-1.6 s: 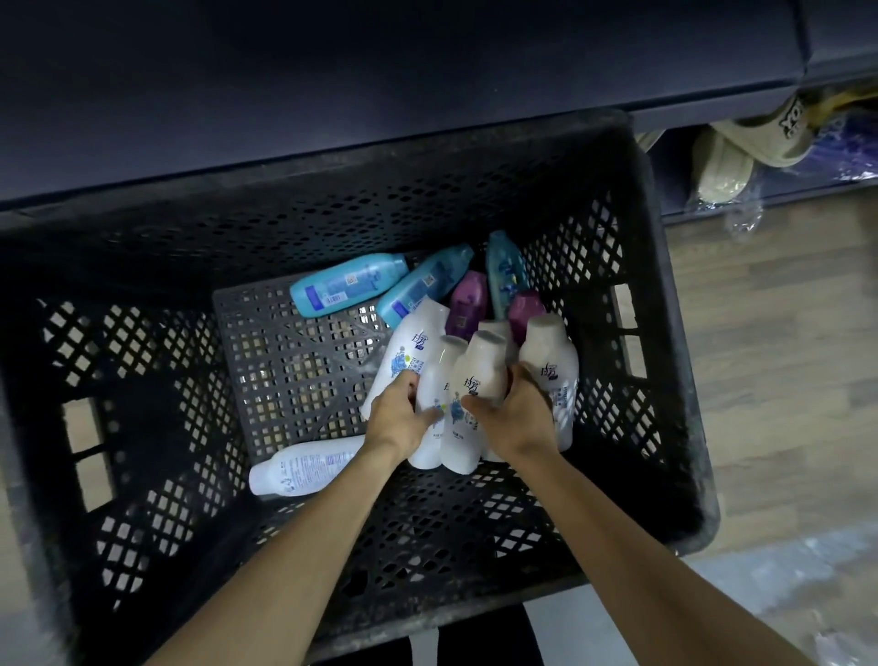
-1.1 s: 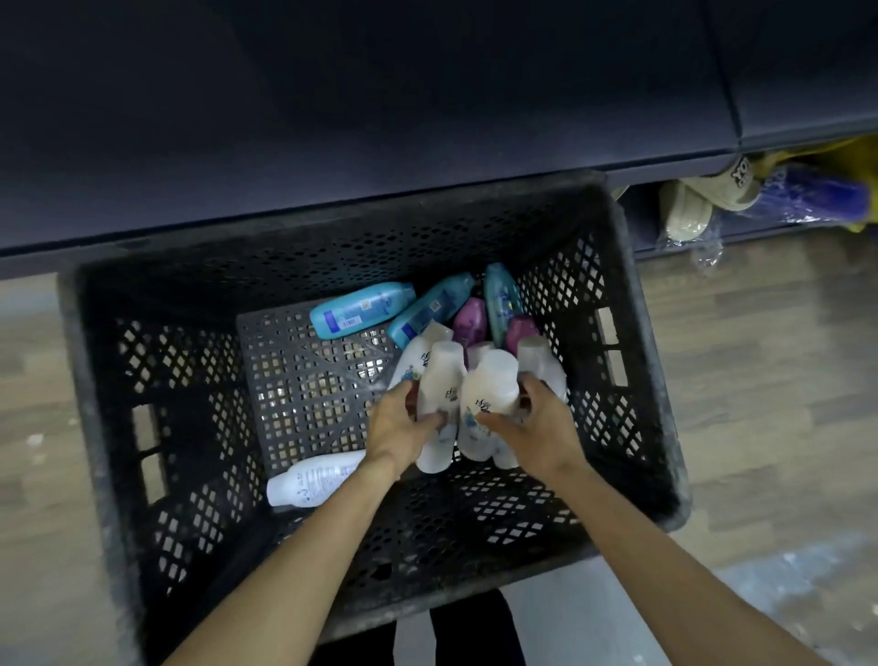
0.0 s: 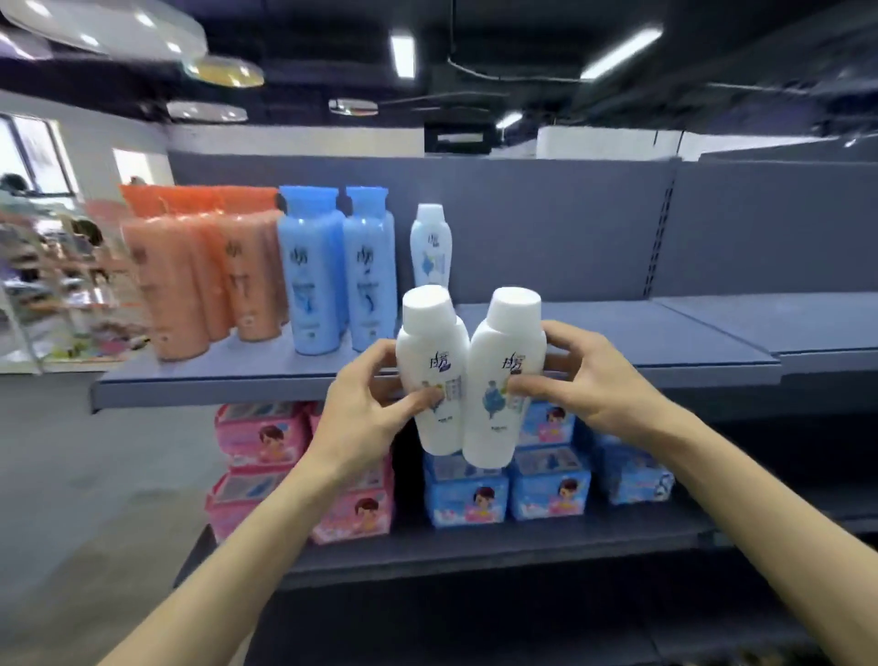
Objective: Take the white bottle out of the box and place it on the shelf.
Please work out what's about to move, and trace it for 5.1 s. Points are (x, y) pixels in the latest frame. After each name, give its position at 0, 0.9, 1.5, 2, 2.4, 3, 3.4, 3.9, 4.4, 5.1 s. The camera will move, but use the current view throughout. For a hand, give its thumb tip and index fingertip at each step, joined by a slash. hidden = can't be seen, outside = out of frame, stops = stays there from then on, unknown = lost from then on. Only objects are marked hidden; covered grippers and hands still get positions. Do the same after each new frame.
white bottle: (502, 378) (439, 265) (438, 264) (434, 203) (434, 203) (434, 203) (434, 203) (434, 203) hidden hidden
white bottle: (434, 371) (366, 319) (405, 288) (442, 285) (447, 279) (439, 269) stops
left hand: (442, 396)/(428, 361) (375, 337)/(362, 298) (408, 302)/(401, 278) (443, 291)/(423, 266) (443, 284)/(431, 255) (435, 287)/(430, 248) (441, 287)/(430, 250) (434, 300)/(430, 258) (452, 421)/(451, 389) outside
right hand: (512, 386)/(505, 346) (437, 260)/(449, 245) (437, 260)/(450, 243) (456, 303)/(453, 276) (451, 301)/(458, 273) (440, 293)/(447, 268) (440, 294)/(454, 274) (458, 298)/(474, 271) (489, 417)/(498, 388) outside

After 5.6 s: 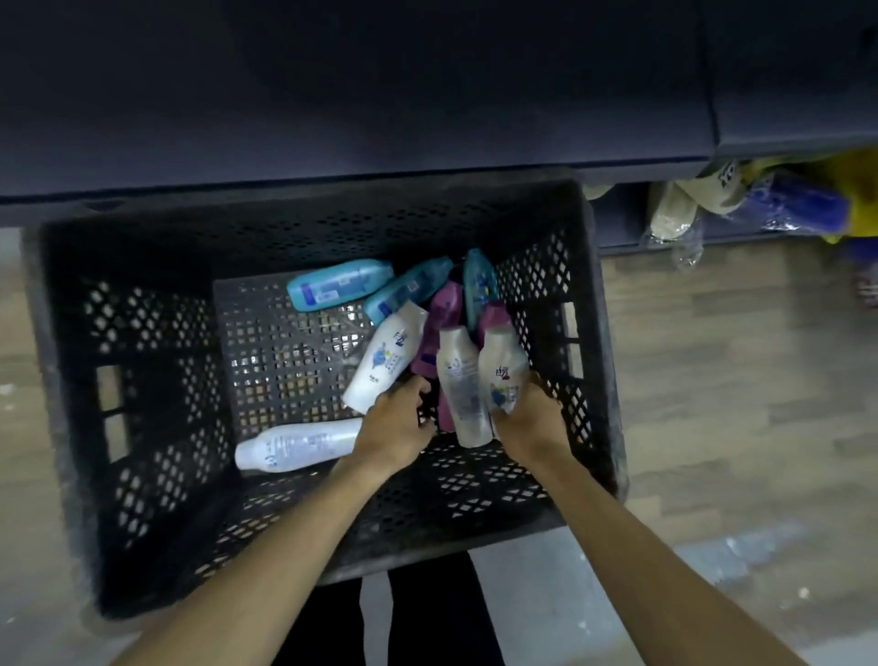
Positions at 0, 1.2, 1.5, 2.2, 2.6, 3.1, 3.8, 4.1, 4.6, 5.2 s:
white bottle: (462, 386) (438, 364) (418, 390) (14, 35) hidden hidden hidden hidden hidden hidden
white bottle: (502, 373) (479, 376) (475, 376) (492, 74) hidden hidden hidden hidden hidden hidden
left hand: (432, 417)/(432, 385) (433, 392)/(421, 366) (423, 397)/(415, 378) unknown
right hand: (498, 407)/(517, 387) (470, 389)/(499, 355) (465, 385)/(492, 360) unknown

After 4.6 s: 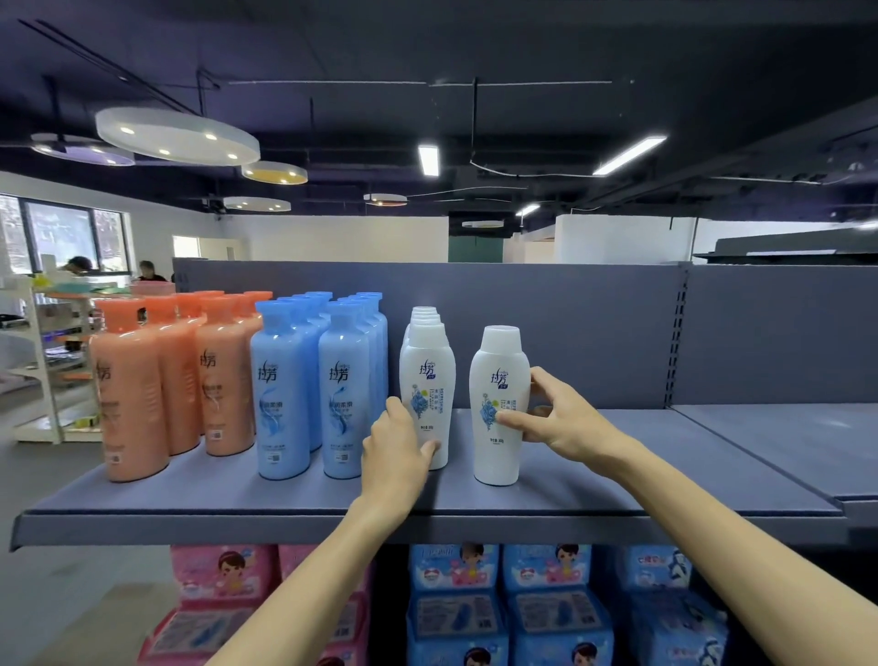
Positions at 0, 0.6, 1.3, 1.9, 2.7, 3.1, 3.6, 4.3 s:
white bottle: (499, 405) (481, 368) (472, 360) (477, 317) stops
left hand: (436, 434)/(406, 417) (457, 438)/(442, 403) (448, 464)/(437, 425) (446, 473)/(433, 431) outside outside outside outside
right hand: (497, 414)/(504, 389) (480, 377)/(486, 360) (472, 370)/(485, 351) (478, 375)/(496, 347) outside outside outside outside

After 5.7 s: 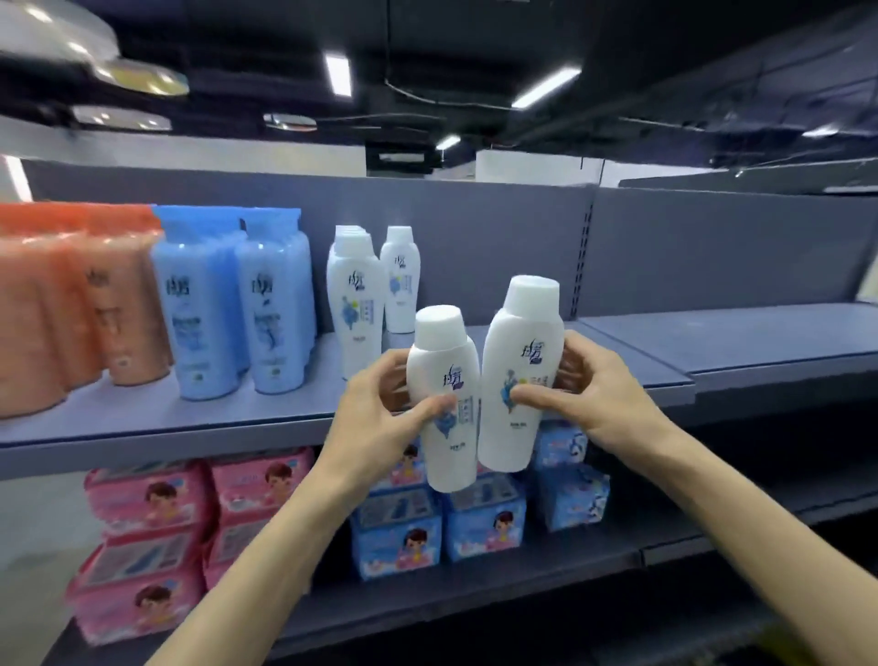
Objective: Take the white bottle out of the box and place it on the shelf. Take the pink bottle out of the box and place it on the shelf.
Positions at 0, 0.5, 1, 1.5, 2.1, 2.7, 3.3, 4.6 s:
white bottle: (444, 398) (441, 349) (412, 331) (401, 328) (403, 331) (433, 324) (414, 303) (408, 298)
white bottle: (520, 373) (466, 297) (422, 275) (411, 273) (411, 263) (430, 228) (430, 228) hidden
left hand: (455, 399)/(442, 364) (455, 326)/(446, 301) (433, 309)/(423, 284) (418, 309)/(410, 280) (416, 310)/(411, 282) (445, 303)/(434, 276) (424, 308)/(419, 261) (389, 533)/(379, 486)
right hand: (515, 396)/(521, 356) (453, 314)/(461, 292) (409, 293)/(420, 279) (401, 290)/(414, 275) (403, 291)/(421, 274) (444, 340)/(450, 304) (422, 318)/(431, 291) (435, 507)/(446, 470)

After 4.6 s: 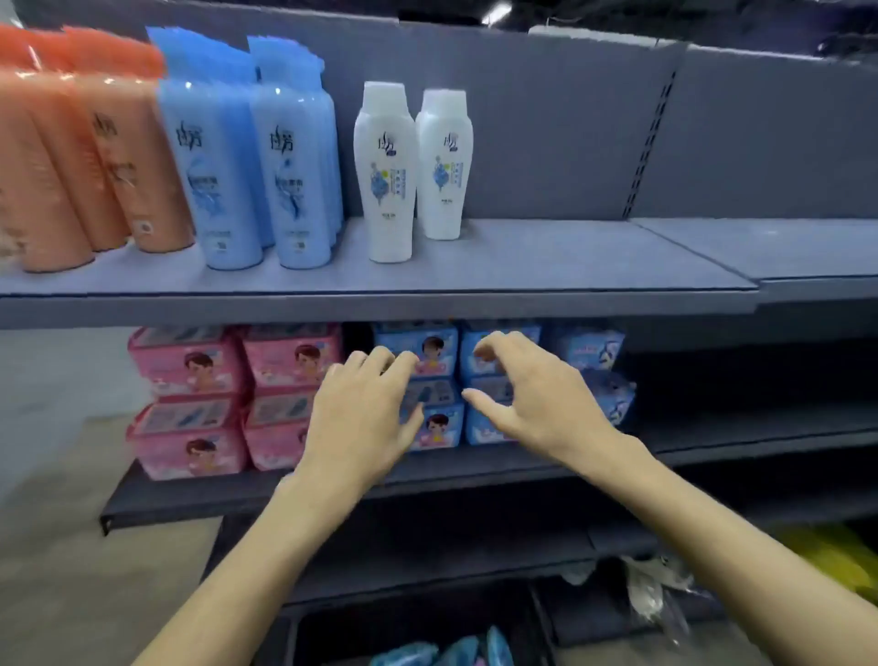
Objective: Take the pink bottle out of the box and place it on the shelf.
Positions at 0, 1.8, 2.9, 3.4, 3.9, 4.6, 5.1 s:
pink bottle: hidden outside outside (436, 631) (419, 469) (529, 204) (534, 195)
pink bottle: hidden outside outside (457, 637) (461, 503) (617, 194) (604, 183)
left hand: (415, 411)/(407, 368) outside outside (439, 659)/(433, 621) (414, 495)/(417, 447) (533, 233)/(516, 163) (537, 216)/(524, 153)
right hand: (463, 390)/(477, 357) outside outside (477, 665)/(467, 632) (465, 508)/(470, 475) (592, 210)/(607, 161) (579, 199)/(591, 168)

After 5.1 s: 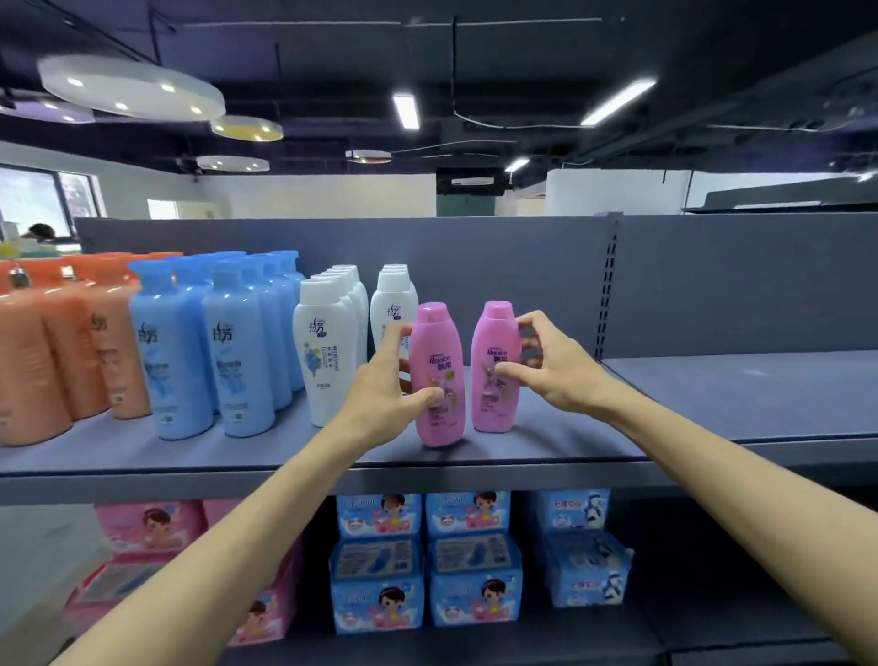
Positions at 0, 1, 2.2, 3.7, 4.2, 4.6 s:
pink bottle: (438, 375) (442, 376) (440, 375) (458, 327) stops
pink bottle: (495, 367) (460, 328) (463, 283) stops
left hand: (445, 392)/(428, 336) (442, 395)/(437, 351) (441, 414)/(430, 374) (450, 339)/(435, 320) (450, 360)/(448, 343) (453, 400)/(443, 369)
right hand: (495, 370)/(508, 339) (463, 348)/(467, 329) (470, 384)/(464, 359) (468, 343)/(468, 302) (473, 358)/(481, 317) (485, 391)/(490, 345)

